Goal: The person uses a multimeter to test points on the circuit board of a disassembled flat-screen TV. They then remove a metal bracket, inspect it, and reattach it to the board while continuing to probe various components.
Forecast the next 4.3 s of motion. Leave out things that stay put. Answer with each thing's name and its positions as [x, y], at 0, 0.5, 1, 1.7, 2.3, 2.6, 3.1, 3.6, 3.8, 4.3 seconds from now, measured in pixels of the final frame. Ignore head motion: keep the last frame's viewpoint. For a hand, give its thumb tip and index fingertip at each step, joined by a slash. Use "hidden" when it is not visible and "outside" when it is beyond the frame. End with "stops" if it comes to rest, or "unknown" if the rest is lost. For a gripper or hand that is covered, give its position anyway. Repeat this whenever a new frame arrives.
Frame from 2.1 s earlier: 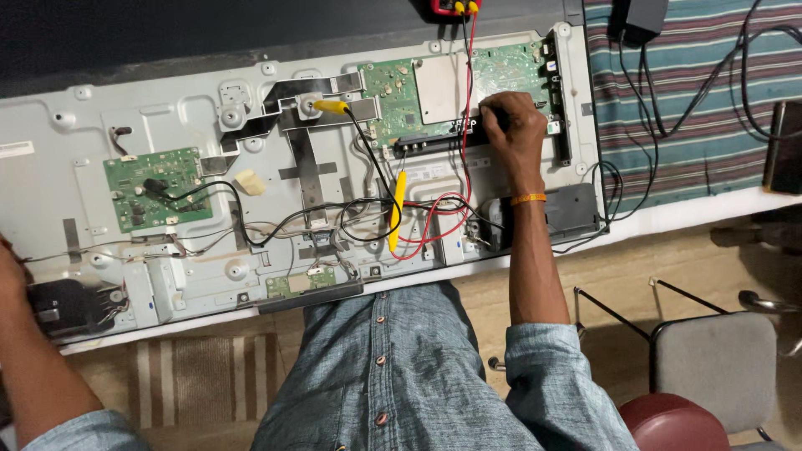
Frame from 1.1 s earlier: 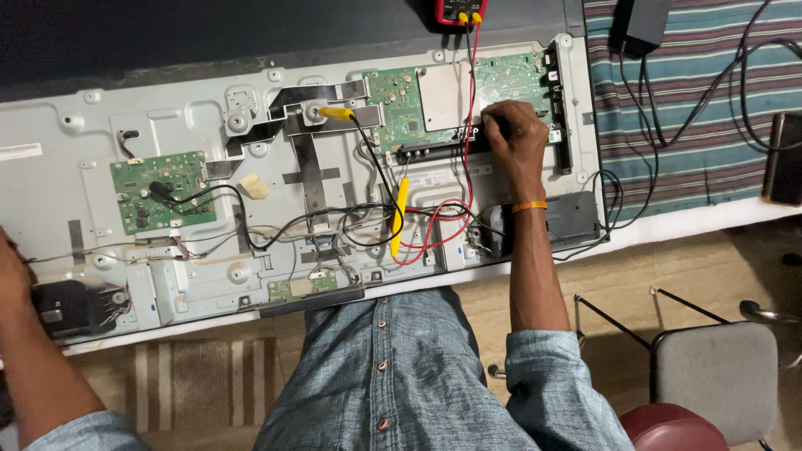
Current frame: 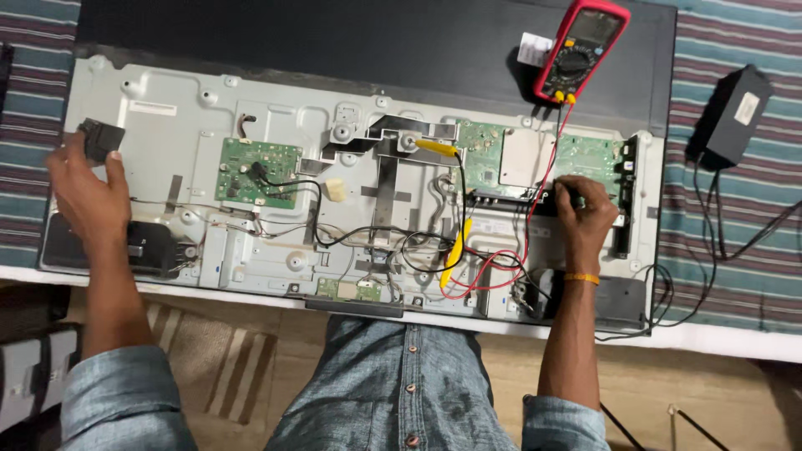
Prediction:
left hand: [114, 167]/[82, 147] [116, 164]/[86, 146] [127, 163]/[97, 148] [130, 158]/[123, 166] [136, 153]/[141, 166] [131, 151]/[140, 160] [127, 155]/[130, 168] [127, 161]/[104, 146] stops
right hand: [561, 187]/[563, 180] [566, 186]/[568, 179] [574, 191]/[577, 184] [578, 189]/[582, 181] [579, 189]/[582, 181] [578, 187]/[582, 179] stops

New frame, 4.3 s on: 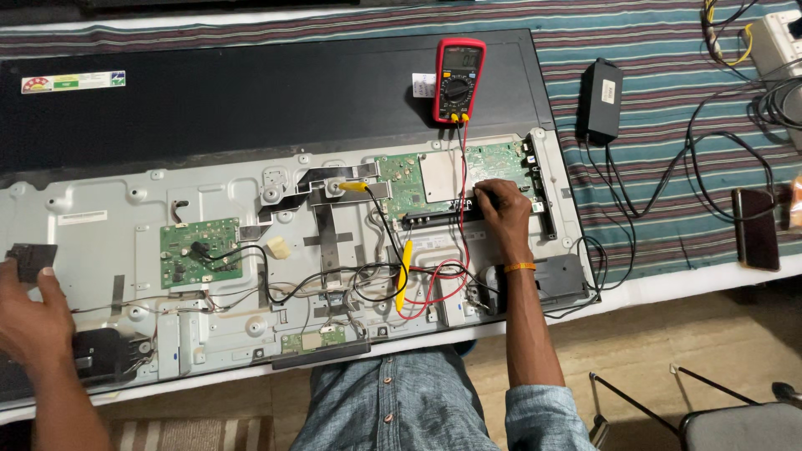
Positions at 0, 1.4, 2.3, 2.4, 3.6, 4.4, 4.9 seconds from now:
left hand: [45, 281]/[15, 273] [38, 291]/[8, 278] [35, 294]/[5, 280] [36, 291]/[6, 278] [33, 279]/outside stops

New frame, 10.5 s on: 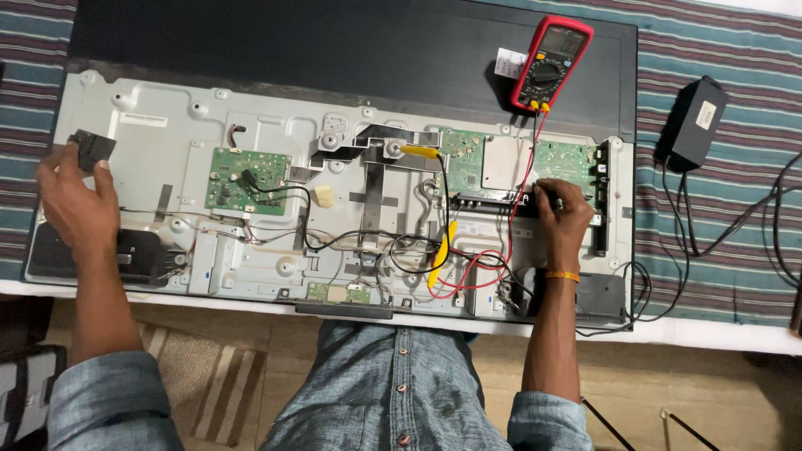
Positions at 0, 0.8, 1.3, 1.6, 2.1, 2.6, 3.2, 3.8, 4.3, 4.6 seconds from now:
left hand: [99, 176]/[75, 157] [88, 161]/[50, 143] [21, 219]/[10, 232] unknown
right hand: [540, 189]/[543, 182] [617, 206]/[625, 196] [640, 285]/[639, 287] [637, 269]/[636, 287] [632, 259]/[640, 277] [638, 278]/[641, 292] [629, 290]/[642, 285] [485, 351]/[526, 347] [480, 311]/[478, 316] [511, 339]/[508, 333]

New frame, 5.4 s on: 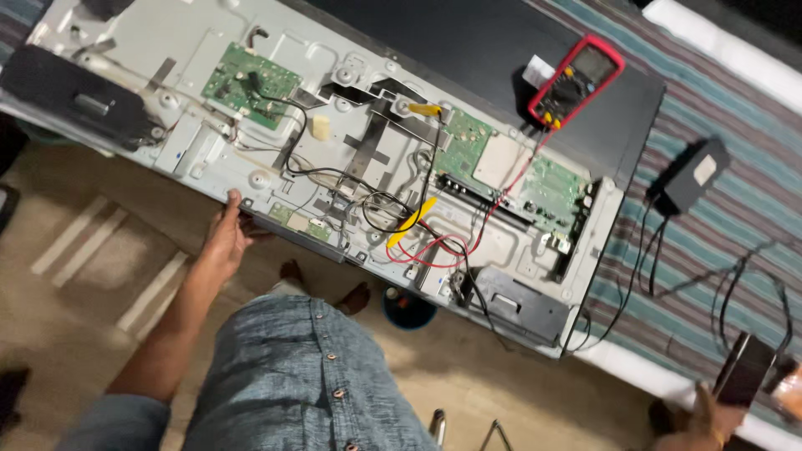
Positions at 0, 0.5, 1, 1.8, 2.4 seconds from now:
disassembled flat-screen TV: [368, 91] [376, 109] [371, 100] [379, 91] [377, 92]
black smartphone: [743, 372] hidden hidden [293, 246] [288, 243]
left hand: [235, 194]/[258, 202] [240, 219]/[254, 228] [236, 206]/[245, 213] [267, 235]/[278, 232] [273, 230]/[283, 227]

